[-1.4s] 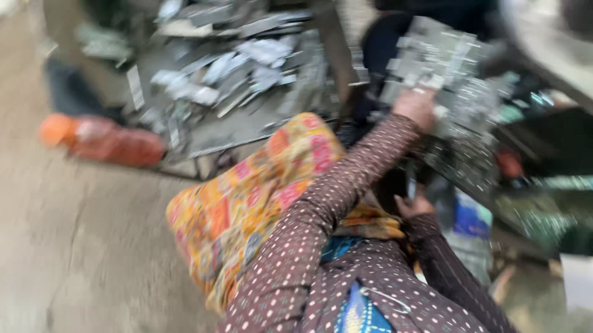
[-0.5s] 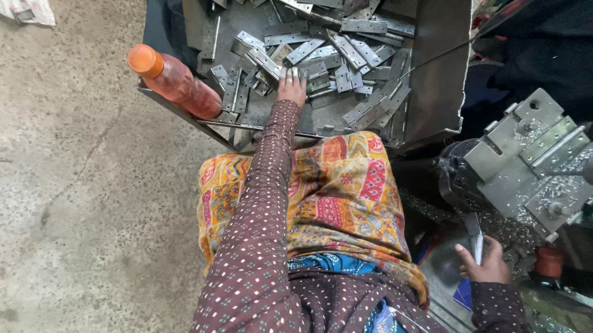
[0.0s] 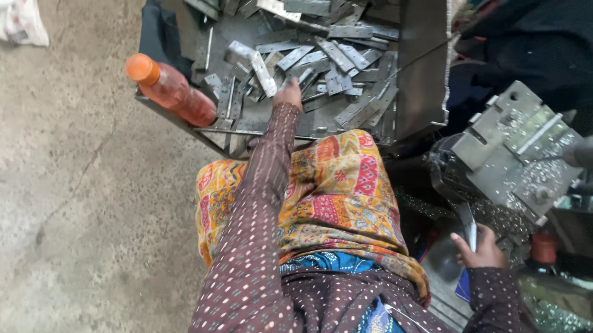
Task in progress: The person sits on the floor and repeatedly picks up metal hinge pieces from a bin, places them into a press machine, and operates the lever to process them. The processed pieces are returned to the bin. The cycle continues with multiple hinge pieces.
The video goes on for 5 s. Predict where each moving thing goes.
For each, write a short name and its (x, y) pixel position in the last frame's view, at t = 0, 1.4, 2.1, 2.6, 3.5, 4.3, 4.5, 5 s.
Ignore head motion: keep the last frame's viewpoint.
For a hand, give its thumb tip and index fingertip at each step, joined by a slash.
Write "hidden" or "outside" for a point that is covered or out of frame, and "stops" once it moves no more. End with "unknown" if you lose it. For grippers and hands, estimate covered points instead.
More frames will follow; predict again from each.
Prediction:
steel machine lever handle: (470, 231) (466, 229) (461, 229) (445, 232) (466, 226) (480, 248) stops
steel hinge: (536, 133) (536, 133) (558, 120) hidden hidden hidden hidden hidden
steel hinge: (296, 80) (519, 168) (520, 160) (526, 157) (550, 132) (513, 183) (516, 204) (488, 151)
left hand: (294, 93)/(292, 83) (493, 193)/(495, 178) (496, 183)/(497, 169) (491, 188)/(497, 172) (512, 165)/(515, 152) (487, 210)/(495, 197) (493, 217)/(501, 211) (496, 188)/(511, 172)
right hand: (454, 236)/(477, 228) (448, 233)/(480, 222) (438, 240)/(466, 240) (428, 245)/(456, 244) (445, 237)/(470, 239) (492, 238)/(526, 236) (504, 244)/(538, 249) (501, 244)/(527, 244)

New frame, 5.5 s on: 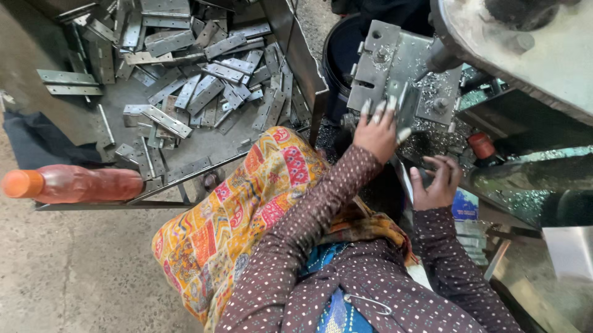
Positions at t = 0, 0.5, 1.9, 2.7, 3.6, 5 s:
steel machine lever handle: (406, 180) (398, 172) (395, 176) (405, 168) (394, 177) (406, 176)
steel hinge: (400, 105) (401, 95) (404, 88) (408, 77) (411, 72) (406, 64)
left hand: (406, 132)/(390, 118) (396, 123)/(393, 106) (395, 116)/(391, 104) (396, 114)/(395, 106) (400, 107)/(399, 101) (275, 110)/(253, 96)
right hand: (413, 169)/(426, 159) (389, 189)/(410, 171) (385, 193)/(406, 179) (390, 184)/(413, 171) (386, 191)/(405, 183) (395, 195)/(416, 178)

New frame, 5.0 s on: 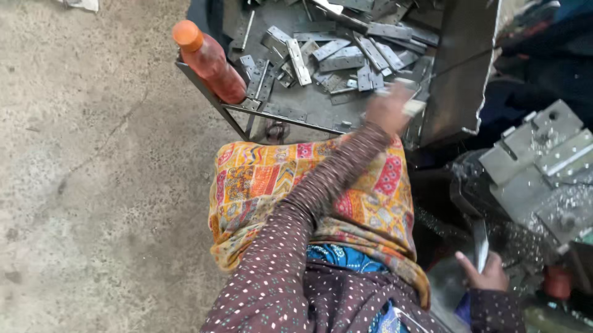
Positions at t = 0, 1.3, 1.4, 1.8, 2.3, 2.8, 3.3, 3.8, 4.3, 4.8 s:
steel machine lever handle: (481, 250) (486, 253) (485, 254) (488, 252) (473, 240) (482, 245) (488, 247) (484, 246) (463, 248) (451, 248)
steel hinge: (567, 159) (567, 159) (567, 159) (567, 159) (567, 159) (567, 159) (567, 159) outside stops
steel hinge: hidden (310, 80) (311, 80) (314, 88) (414, 112) (542, 195) (543, 198) (543, 188) stops
left hand: (409, 112)/(400, 88) (314, 94)/(311, 91) (315, 96)/(311, 93) (303, 98)/(293, 86) (396, 118)/(391, 92) (508, 201)/(516, 183) (522, 229)/(518, 206) (515, 206)/(525, 190) (520, 200)/(526, 189) (521, 201)/(526, 190)
right hand: (458, 259)/(487, 258) (463, 259)/(485, 263) (463, 258)/(485, 263) (465, 257)/(491, 260) (452, 245)/(475, 244) (459, 252)/(490, 252) (462, 250)/(492, 251) (462, 250)/(493, 253) (442, 258)/(473, 259) (438, 252)/(464, 252)

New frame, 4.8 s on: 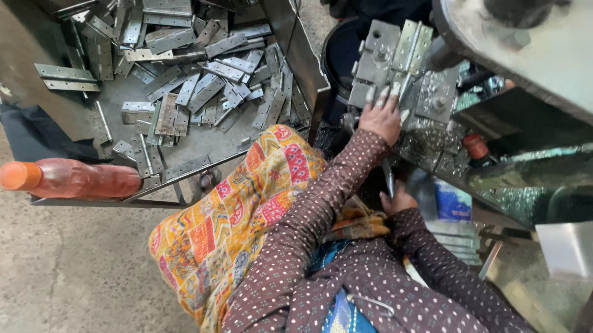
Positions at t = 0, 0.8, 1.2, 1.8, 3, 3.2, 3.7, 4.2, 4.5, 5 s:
steel machine lever handle: (389, 180) (391, 176) (403, 164) (402, 166) (404, 173) (403, 174) (405, 176) (405, 174) (403, 168) (388, 174)
steel hinge: (401, 94) (404, 77) (406, 74) (411, 62) (409, 117) (410, 93) (381, 108) (398, 107) (400, 93) (398, 94)
left hand: (396, 116)/(395, 105) (394, 106)/(392, 93) (398, 106)/(398, 99) (396, 104)/(401, 99) (406, 128)/(408, 120) (415, 109)/(410, 105) (366, 114)/(362, 98) (392, 143)/(387, 119) (394, 124)/(389, 106) (390, 120)/(388, 104)
right hand: (382, 190)/(399, 177) (382, 191)/(399, 178) (390, 182)/(412, 169) (390, 184)/(410, 178) (416, 164)/(433, 154) (412, 167)/(427, 156) (410, 166)/(424, 156) (409, 166)/(421, 155) (408, 165)/(419, 155) (380, 193)/(397, 179)

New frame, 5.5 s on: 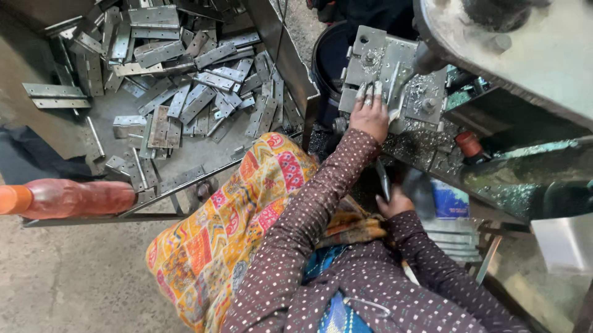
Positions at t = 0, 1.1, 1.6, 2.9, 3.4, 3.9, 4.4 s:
steel machine lever handle: (384, 181) (401, 165) (394, 177) (401, 167) (402, 171) (396, 177) (397, 179)
steel hinge: (392, 86) (406, 61) (410, 51) (405, 63) stops
steel hinge: hidden hidden hidden (215, 114) (313, 110) (356, 146) (392, 130)
left hand: (383, 110)/(381, 105) (395, 103)/(389, 99) (396, 104)/(389, 96) (215, 134)/(201, 124) (306, 136)/(287, 114) (343, 173)/(337, 147) (374, 161)/(372, 134)
right hand: (377, 192)/(393, 184) (387, 181)/(409, 173) (384, 189)/(402, 186) (388, 184)/(412, 179) (388, 187)/(411, 177) (384, 194)/(407, 185) (384, 197)/(406, 186)

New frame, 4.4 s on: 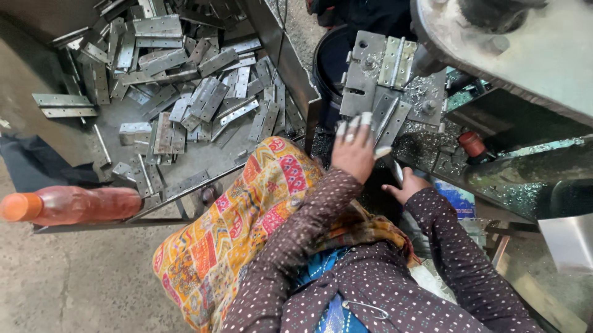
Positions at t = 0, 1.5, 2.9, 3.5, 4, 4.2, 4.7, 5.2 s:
steel machine lever handle: (397, 170) (398, 166) (398, 169) (396, 167) (385, 174) (396, 172) (403, 177) (403, 177)
steel hinge: (397, 63) (402, 45) hidden hidden hidden hidden hidden hidden
steel hinge: (387, 120) (393, 92) (400, 68) (396, 60) (398, 51) (397, 57) (400, 126) (366, 99)
left hand: (371, 151)/(368, 125) (385, 124)/(381, 115) (394, 108)/(388, 103) (388, 97)/(385, 93) (392, 92)/(385, 89) (390, 95)/(387, 92) (391, 143)/(392, 134) (386, 114)/(389, 95)
right hand: (384, 187)/(405, 176) (388, 184)/(407, 174) (386, 188)/(406, 178) (386, 185)/(407, 175) (378, 192)/(394, 183) (388, 180)/(406, 169) (418, 161)/(439, 149) (417, 164)/(433, 154)

